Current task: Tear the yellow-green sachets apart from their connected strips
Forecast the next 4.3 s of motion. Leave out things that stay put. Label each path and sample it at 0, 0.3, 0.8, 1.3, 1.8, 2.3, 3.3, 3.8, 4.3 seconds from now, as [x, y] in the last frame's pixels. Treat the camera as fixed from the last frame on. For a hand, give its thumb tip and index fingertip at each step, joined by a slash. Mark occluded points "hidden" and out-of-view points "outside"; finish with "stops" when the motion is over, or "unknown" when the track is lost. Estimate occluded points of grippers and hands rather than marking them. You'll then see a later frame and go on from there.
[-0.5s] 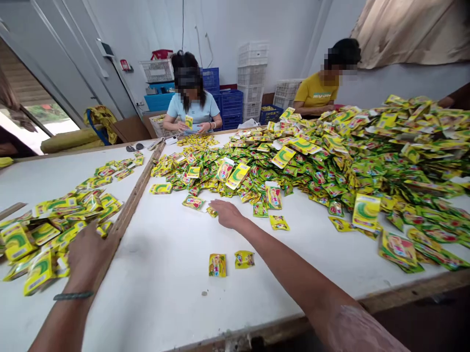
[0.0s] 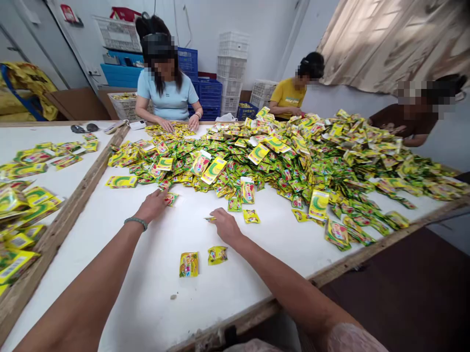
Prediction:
small yellow sachet: [211, 219] [234, 209] [217, 217] [214, 221] hidden hidden hidden hidden hidden
yellow-green retail pack: [170, 198] [184, 208] [210, 232] [208, 236] [201, 234] [197, 233] [195, 236] [188, 236] hidden
small green sachet: [235, 204] [235, 204] [235, 204] [235, 204] [223, 212] [219, 213] [203, 225] hidden hidden
yellow-green retail pack: [214, 170] [214, 170] [214, 170] [214, 170] [214, 170] [214, 170] [214, 170] [214, 170] [201, 185]
left hand: [168, 201]/[167, 189] [187, 210]/[176, 204] [211, 229]/[206, 224] [209, 230]/[207, 220] [203, 229]/[200, 218] [198, 227]/[196, 218] [201, 230]/[199, 217] [189, 226]/[185, 217] unknown
right hand: [214, 220]/[209, 218] [235, 208]/[236, 205] [218, 214]/[219, 213] [224, 208]/[223, 211] [229, 213]/[230, 215] [217, 208]/[222, 210] [207, 222]/[204, 223] [189, 226]/[188, 214] [208, 187]/[208, 176]

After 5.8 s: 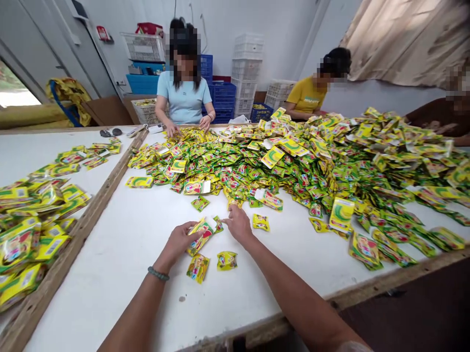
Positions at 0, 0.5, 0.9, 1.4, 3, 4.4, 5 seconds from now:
yellow-green retail pack: [200, 236] [184, 226] [192, 241] [205, 237] [200, 244] [204, 248] [205, 252]
small yellow sachet: hidden [235, 205] [235, 205] [235, 205] [223, 221] hidden hidden
left hand: [204, 231]/[203, 225] [186, 222]/[183, 218] [196, 233]/[197, 231] [206, 232]/[208, 225] [203, 235]/[207, 223] [208, 235]/[212, 227] [212, 236]/[216, 228]
right hand: [225, 217]/[227, 211] [208, 230]/[214, 221] [213, 224]/[222, 220] [222, 215]/[224, 215] [226, 227]/[230, 229] [217, 232]/[214, 236] [211, 235]/[211, 235]

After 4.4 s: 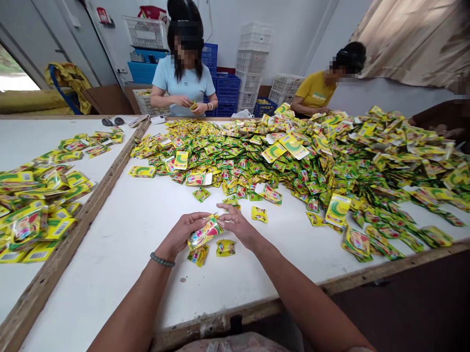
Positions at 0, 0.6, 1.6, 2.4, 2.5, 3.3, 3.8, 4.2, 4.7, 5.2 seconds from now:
yellow-green retail pack: [206, 233] [207, 236] [87, 255] [87, 255] [87, 255] [87, 255] hidden hidden hidden hidden
yellow-green retail pack: [199, 179] [199, 179] [199, 179] [199, 179] [199, 179] [199, 179] [211, 190] [219, 222] [221, 226] [218, 225]
small green sachet: [231, 201] [231, 201] [233, 203] [219, 215] [219, 214] [231, 209] [233, 205] [234, 210] [233, 212] hidden
left hand: [209, 223]/[213, 216] [213, 224]/[216, 218] [129, 219]/[127, 219] [221, 212]/[219, 210] [222, 212]/[220, 209] [214, 197]/[213, 187] [212, 197]/[210, 191] [225, 217]/[225, 213] [228, 222]/[228, 215] [226, 218]/[224, 212]
right hand: [218, 221]/[215, 225] [212, 223]/[211, 223] [233, 208]/[230, 203] [234, 205]/[236, 209] [233, 204]/[234, 209] [234, 207]/[234, 208] [238, 202]/[237, 201] [238, 206]/[237, 204] [234, 208]/[235, 204] [233, 208]/[231, 201]

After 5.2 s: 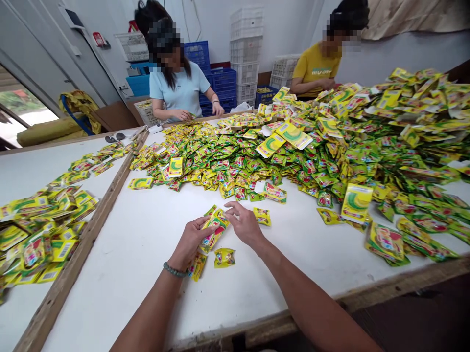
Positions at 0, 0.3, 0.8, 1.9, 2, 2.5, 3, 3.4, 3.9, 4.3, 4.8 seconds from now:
yellow-green retail pack: [271, 192] [271, 192] [271, 192] [229, 202] [202, 221] [194, 230] [200, 236] [202, 235] [206, 240] stops
small yellow sachet: [262, 217] [262, 217] [262, 217] [262, 217] [262, 217] [262, 217] [262, 217] [262, 217] [256, 215] [224, 220] [222, 225]
small green sachet: hidden hidden hidden [254, 197] [254, 197] [235, 206] [214, 217] [214, 220] hidden hidden hidden
left hand: [218, 227]/[218, 219] [217, 226]/[217, 219] [216, 225]/[215, 215] [172, 221]/[172, 219] [201, 219]/[204, 218] [197, 222]/[195, 218] [200, 228]/[200, 224] [202, 230]/[203, 224] [207, 233]/[209, 226] stops
right hand: [226, 215]/[224, 206] [221, 220]/[218, 207] [216, 220]/[220, 198] [221, 210]/[232, 196] [200, 233]/[205, 212] [240, 203]/[230, 200] [221, 212]/[218, 207] [215, 219]/[217, 215] [255, 215]/[252, 200] [226, 219]/[229, 221] [222, 228]/[227, 230]

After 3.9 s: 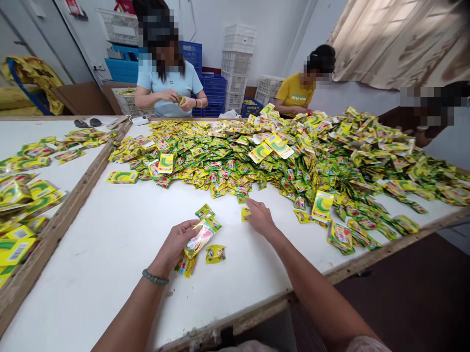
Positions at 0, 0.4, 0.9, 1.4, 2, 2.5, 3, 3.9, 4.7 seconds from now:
yellow-green retail pack: [201, 236] [203, 238] [202, 238] [201, 241] [203, 243] [201, 240] [200, 242] [201, 248] [198, 245]
small yellow sachet: [246, 214] [220, 217] [217, 222] [213, 222] [215, 223] [212, 223] [211, 225] hidden hidden
right hand: [244, 214]/[242, 200] [221, 216]/[223, 219] [217, 225]/[220, 227] [213, 224]/[216, 225] [214, 228]/[215, 228] [217, 222]/[218, 223] [217, 222]/[214, 225] [208, 242]/[207, 239] [204, 240]/[204, 229]

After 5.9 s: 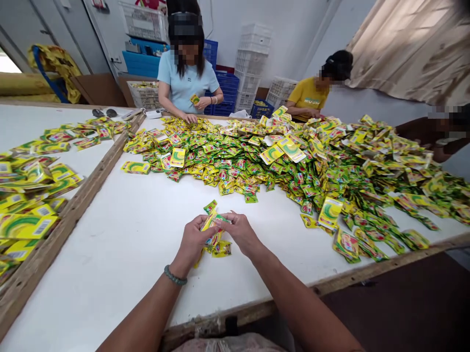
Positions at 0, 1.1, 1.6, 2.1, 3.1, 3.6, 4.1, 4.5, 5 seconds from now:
yellow-green retail pack: [272, 154] [272, 154] [272, 154] [272, 154] [243, 172] [227, 182] [212, 203] [208, 225] [206, 244]
small yellow sachet: [221, 249] [219, 226] [229, 216] [237, 209] [249, 204] [246, 204] [237, 213] [238, 204] [231, 225]
small green sachet: [211, 207] [211, 207] [211, 207] [218, 213] [228, 208] [227, 204] [213, 216] [221, 208] [219, 223]
left hand: [221, 226]/[217, 220] [173, 215]/[171, 220] [226, 211]/[220, 214] [225, 210]/[222, 207] unknown
right hand: [218, 218]/[213, 220] [215, 228]/[219, 220] [228, 212]/[228, 213] [235, 208]/[233, 209] [243, 206]/[241, 205] [249, 207]/[243, 200] [236, 211]/[231, 205] [233, 206]/[234, 208] [225, 227]/[230, 228]

